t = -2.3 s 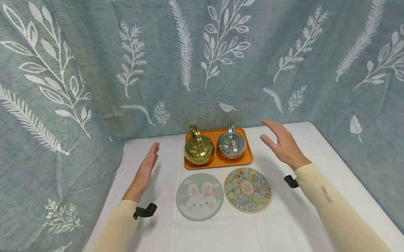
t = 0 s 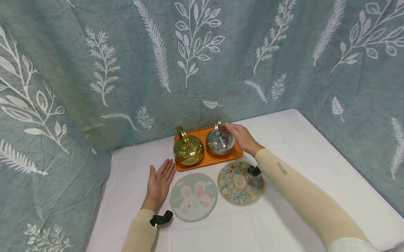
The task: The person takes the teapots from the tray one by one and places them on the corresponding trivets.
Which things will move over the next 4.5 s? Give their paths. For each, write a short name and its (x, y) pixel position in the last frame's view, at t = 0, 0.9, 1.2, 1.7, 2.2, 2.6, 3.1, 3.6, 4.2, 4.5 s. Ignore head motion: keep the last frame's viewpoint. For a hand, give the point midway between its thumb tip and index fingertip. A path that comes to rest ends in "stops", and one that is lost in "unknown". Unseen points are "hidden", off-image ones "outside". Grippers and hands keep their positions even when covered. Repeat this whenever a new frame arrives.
right hand: (214, 125) (211, 126) (210, 127) (205, 130) (207, 132) stops

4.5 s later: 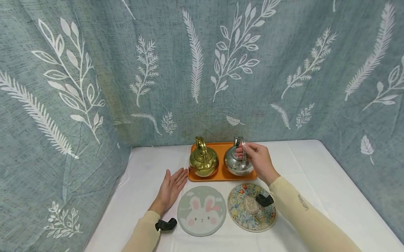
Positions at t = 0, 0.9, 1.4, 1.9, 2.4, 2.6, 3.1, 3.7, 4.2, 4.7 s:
silver teapot: (239, 160) (240, 162) (242, 165) (244, 166) (245, 169) (246, 170) (246, 174) (246, 178) (248, 182) (249, 186)
right hand: (231, 145) (233, 146) (235, 149) (238, 152) (240, 154) (240, 156) (241, 159) (242, 164) (243, 168) (246, 172)

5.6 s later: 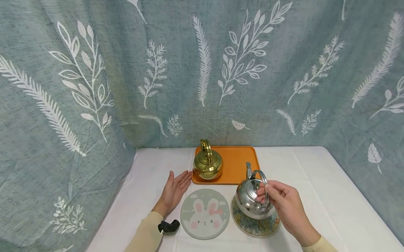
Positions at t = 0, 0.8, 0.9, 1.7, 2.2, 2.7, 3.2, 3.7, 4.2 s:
silver teapot: (256, 197) (257, 203) (256, 203) (256, 206) stops
right hand: (252, 184) (252, 189) (252, 189) (251, 192) (250, 194) (250, 196) (258, 188) (258, 172) (251, 158)

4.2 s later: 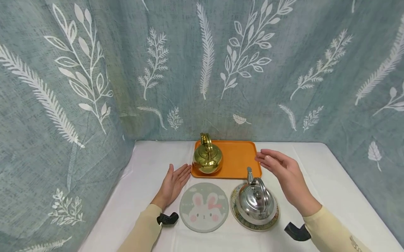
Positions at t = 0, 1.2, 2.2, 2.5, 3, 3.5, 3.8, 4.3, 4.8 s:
right hand: (253, 153) (232, 136) (224, 135) (221, 134) (215, 135) (210, 135) (208, 136) stops

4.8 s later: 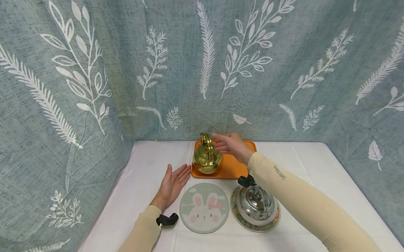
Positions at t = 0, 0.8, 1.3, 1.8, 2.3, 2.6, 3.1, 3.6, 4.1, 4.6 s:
gold teapot: (207, 157) (207, 157) (208, 157) (210, 156) (211, 157) (211, 158) (210, 161) (211, 163) (212, 165) (211, 167)
right hand: (205, 137) (202, 138) (200, 141) (203, 139) (202, 139) (202, 140) (201, 142) (202, 145) (203, 144) (202, 147)

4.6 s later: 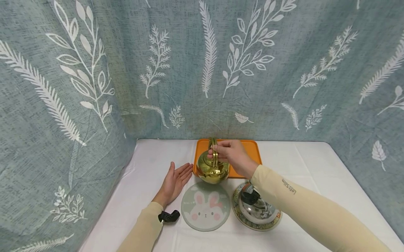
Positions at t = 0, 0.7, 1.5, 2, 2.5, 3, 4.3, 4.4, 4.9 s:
gold teapot: (213, 166) (211, 170) (209, 178) (207, 184) (206, 187) (206, 189) (204, 198) stops
right hand: (203, 146) (202, 151) (200, 159) (197, 164) (197, 167) (195, 170) (194, 181) (193, 182) (192, 185)

